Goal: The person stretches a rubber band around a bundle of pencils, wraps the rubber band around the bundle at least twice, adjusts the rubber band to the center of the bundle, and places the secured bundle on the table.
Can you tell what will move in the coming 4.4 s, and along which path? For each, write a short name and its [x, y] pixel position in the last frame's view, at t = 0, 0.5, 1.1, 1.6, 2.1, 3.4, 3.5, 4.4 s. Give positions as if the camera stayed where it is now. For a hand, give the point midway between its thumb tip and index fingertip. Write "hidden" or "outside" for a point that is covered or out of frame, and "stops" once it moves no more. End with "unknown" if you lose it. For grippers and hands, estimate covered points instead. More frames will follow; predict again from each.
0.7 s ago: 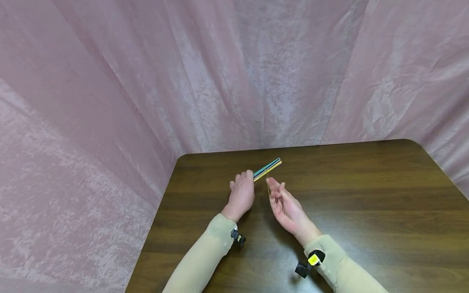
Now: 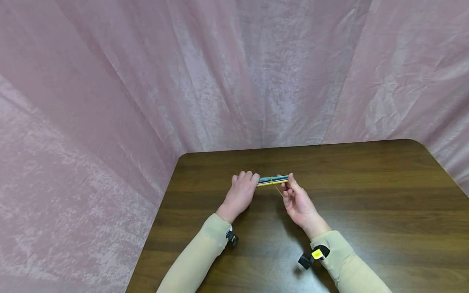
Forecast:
bundle of colored pencils: [265, 181] [266, 185] [269, 187] [273, 191] [276, 188] [278, 191] stops
yellow rubber band: [274, 184] [274, 188] [275, 187] [277, 191] [288, 189] [288, 193] [287, 193] [282, 195]
left hand: [252, 182] [251, 185] [253, 185] [259, 192] [262, 190] [267, 192] [269, 193] [267, 197]
right hand: [283, 175] [281, 177] [282, 184] [282, 192] [289, 191] [285, 195] stops

